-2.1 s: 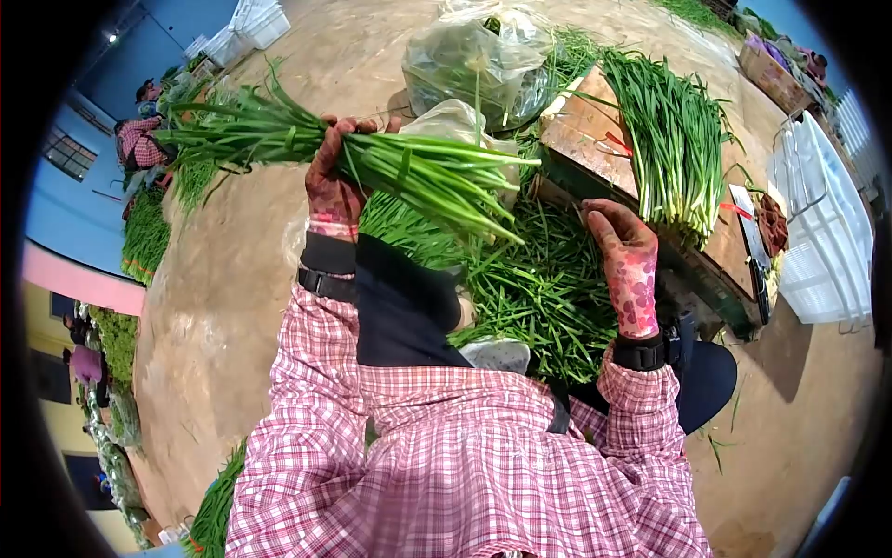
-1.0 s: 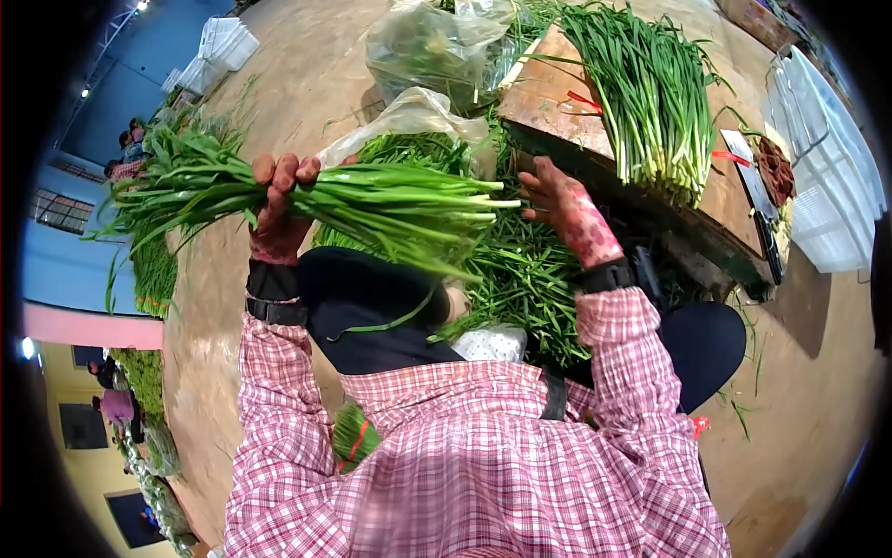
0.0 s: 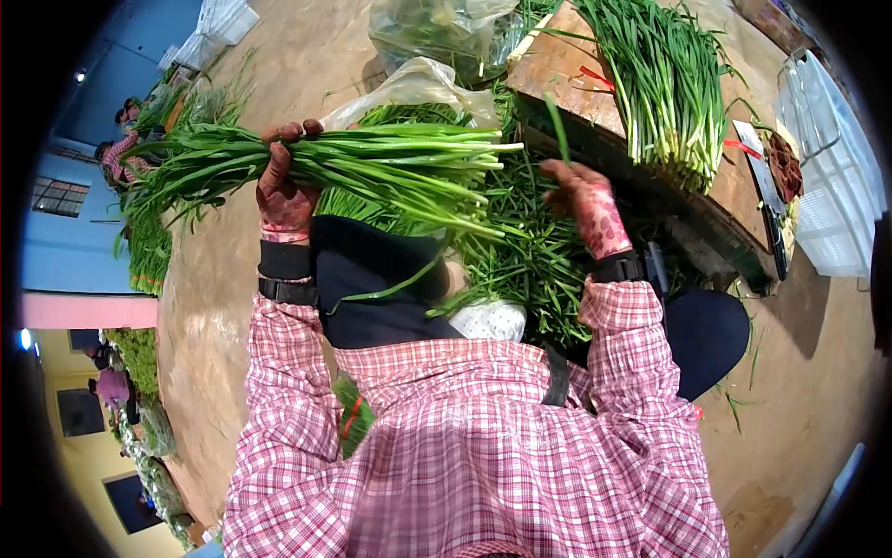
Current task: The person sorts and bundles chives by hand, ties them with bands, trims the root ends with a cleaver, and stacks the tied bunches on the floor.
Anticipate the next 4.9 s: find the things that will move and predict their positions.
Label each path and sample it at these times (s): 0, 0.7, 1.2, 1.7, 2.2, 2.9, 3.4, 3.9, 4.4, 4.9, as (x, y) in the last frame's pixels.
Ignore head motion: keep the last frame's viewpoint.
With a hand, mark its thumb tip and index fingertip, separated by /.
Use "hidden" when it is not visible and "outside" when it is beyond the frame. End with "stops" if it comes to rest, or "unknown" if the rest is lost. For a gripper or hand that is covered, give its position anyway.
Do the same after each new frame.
handful of green chives: (323, 159) (344, 152) (342, 153) (341, 146) (345, 151) (336, 136) (344, 145) (348, 146) (348, 148) (365, 145)
left hand: (273, 152)/(275, 132) (293, 137)/(304, 121) (293, 137)/(304, 124) (306, 120)/(321, 116) (318, 124)/(332, 120) (342, 113)/(360, 108) (301, 119)/(319, 113) (299, 119)/(321, 113) (297, 128)/(318, 118) (286, 131)/(305, 121)
right hand: (544, 166)/(538, 165) (511, 163)/(505, 166) (568, 190)/(567, 186) (589, 163)/(583, 173) (587, 188)/(588, 190) (500, 150)/(499, 142) (522, 182)/(515, 176) (495, 197)/(491, 193) (528, 172)/(514, 177) (501, 186)/(506, 170)

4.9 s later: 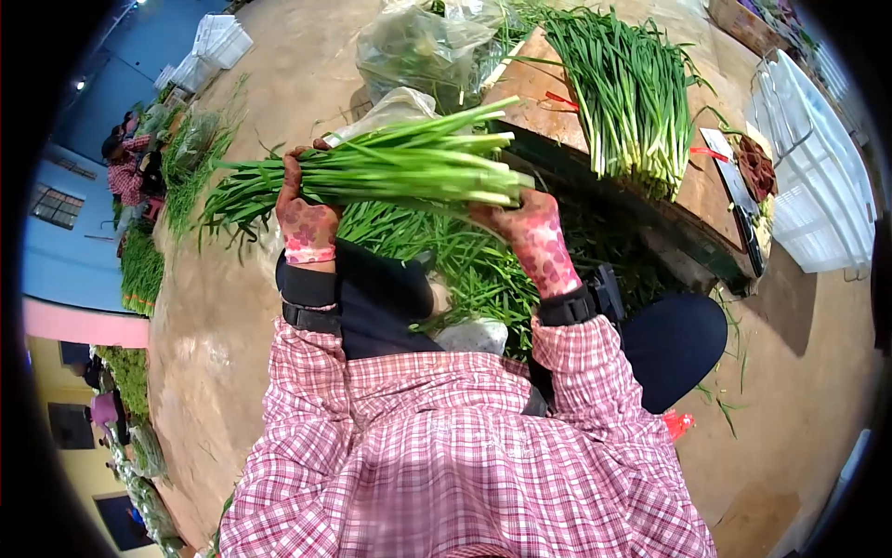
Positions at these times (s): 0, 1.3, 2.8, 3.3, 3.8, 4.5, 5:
handful of green chives: (355, 173) (350, 187) (334, 245) (335, 254) (328, 248) (319, 242) (346, 247)
left hand: (284, 160)/(301, 151) (284, 173)/(295, 157) (273, 247)/(258, 259) (265, 266)/(255, 270) (257, 247)/(249, 262) (299, 228)/(292, 255) (287, 235)/(282, 251)
right hand: (479, 208)/(483, 193) (516, 203)/(524, 187) (497, 217)/(492, 201) (506, 229)/(502, 228) (518, 209)/(512, 201) (504, 214)/(506, 208) (499, 226)/(493, 214)

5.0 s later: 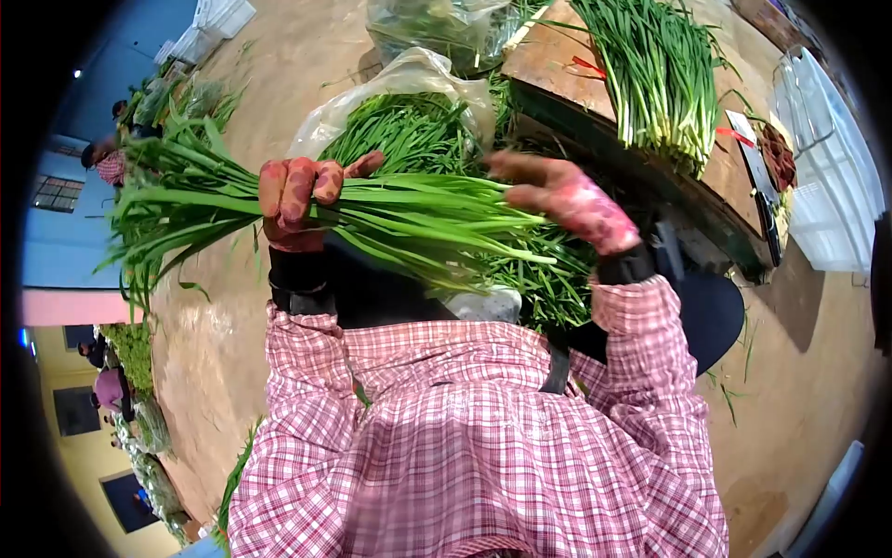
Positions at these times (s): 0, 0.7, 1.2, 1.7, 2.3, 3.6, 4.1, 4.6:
handful of green chives: (341, 209) (330, 186) (324, 212) (303, 146) (462, 101) (532, 115) (503, 111) (485, 125)
left hand: (273, 197)/(269, 216) (249, 191)/(244, 191) (261, 202)/(248, 224) (243, 128)/(263, 115) (462, 59)/(468, 56) (543, 193)/(563, 192) (514, 203)/(524, 178) (489, 198)/(493, 185)
right hand: (515, 189)/(508, 175) (527, 154)/(507, 153) (521, 187)/(502, 162) (537, 170)/(572, 106) (480, 211)/(468, 187) (569, 189)/(563, 208) (657, 96)/(643, 98) (640, 166)/(645, 148)

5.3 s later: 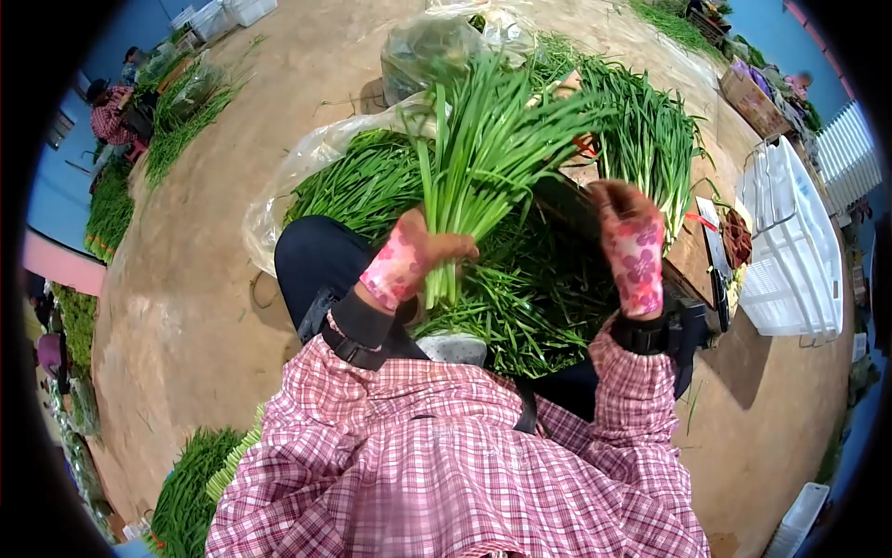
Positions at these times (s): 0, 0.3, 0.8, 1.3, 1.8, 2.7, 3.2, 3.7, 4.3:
handful of green chives: (477, 167) (533, 172) (544, 200) (545, 201) (549, 187) (523, 171) (480, 143) (605, 64) (493, 90)
left hand: (470, 239)/(469, 218) (510, 275)/(485, 181) (506, 219)/(537, 241) (531, 230)/(556, 235) (556, 245)/(575, 241) (542, 225)/(552, 224) (531, 182)/(539, 170) (603, 139)/(596, 118) (537, 109)/(546, 112)
right hand: (585, 199)/(594, 181) (514, 245)/(487, 251) (532, 260)/(513, 269) (589, 291)/(576, 300) (572, 268)/(562, 284) (519, 299)/(525, 283) (587, 217)/(548, 208) (583, 117)/(590, 97) (582, 192)/(573, 177)

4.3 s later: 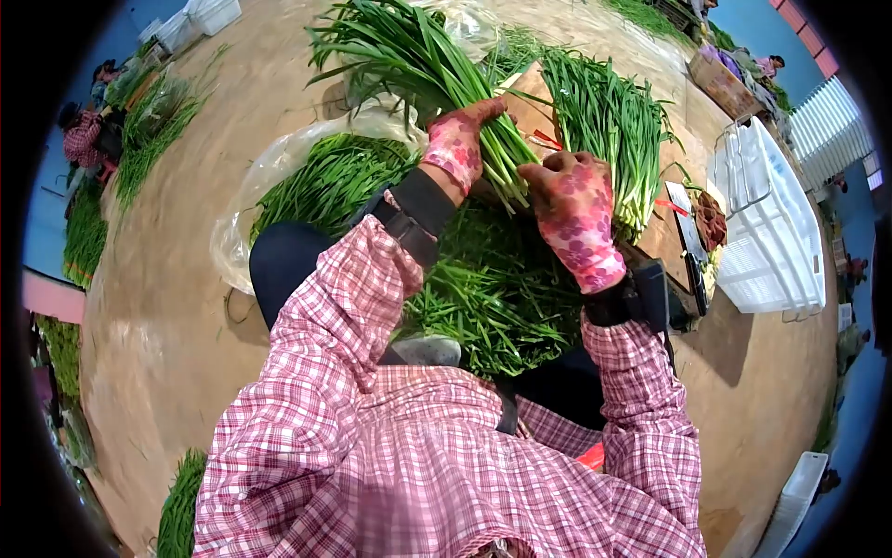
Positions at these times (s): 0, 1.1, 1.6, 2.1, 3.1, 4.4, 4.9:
handful of green chives: (446, 86) (373, 111) (441, 110) (675, 95) hidden hidden hidden
red tie band: (669, 205) (669, 205) (669, 205) (669, 205) (669, 205) (668, 168) (669, 178)
left hand: (493, 103)/(502, 105) (393, 93)/(402, 93) (501, 151)/(518, 147) (675, 75)/(667, 83) (641, 165)/(645, 169) (642, 160)/(646, 155) (536, 135)/(540, 126)
right hand: (542, 185)/(531, 170) (498, 188)/(492, 189) (489, 245)/(516, 184) (639, 167)/(636, 173) (666, 200)/(658, 211) (660, 165)/(658, 171) (673, 175)/(669, 178)

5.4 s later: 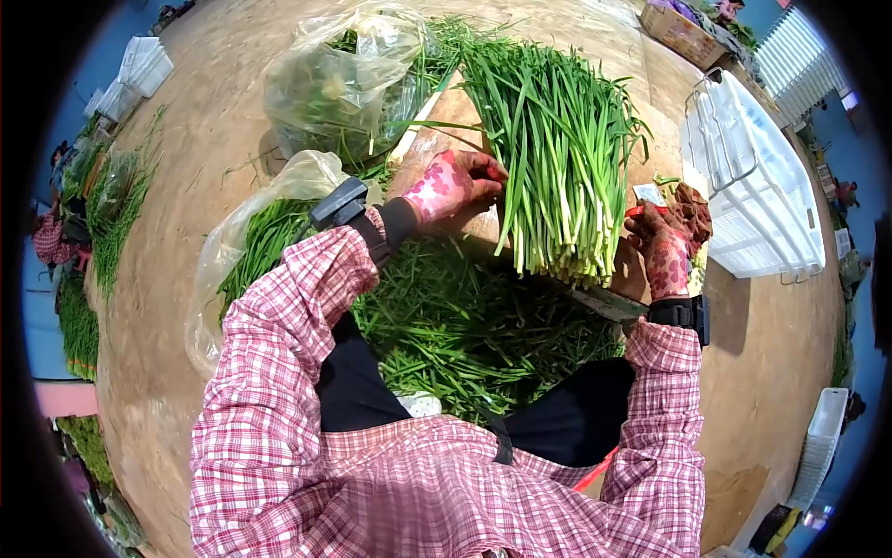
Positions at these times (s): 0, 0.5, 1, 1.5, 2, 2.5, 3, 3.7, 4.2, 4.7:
large bundle of green chives: (555, 160) (587, 144) (524, 142) (538, 139) (521, 140) (497, 131) (524, 143) (538, 146) (533, 144) (519, 141)
red tie band: (636, 212) (602, 186) (602, 220) (594, 213) (603, 206) (611, 199) (612, 192) (623, 198) (622, 191) (622, 186)
left hand: (499, 187)/(503, 176) (593, 193)/(596, 183) (602, 224)/(604, 217) (593, 214)/(598, 210) (605, 200)/(617, 187) (601, 202)/(616, 192) (608, 191)/(616, 186) (618, 194)/(626, 184) (611, 199)/(628, 186) (611, 184)/(613, 181)
right hand: (650, 203)/(641, 205) (648, 178)/(644, 178) (629, 158)/(623, 164) (624, 169)/(620, 163) (623, 167)/(623, 166) (621, 160)/(622, 160) (632, 175)/(632, 169) (650, 242)/(655, 216) (653, 161)/(656, 172) (637, 165)/(633, 165)

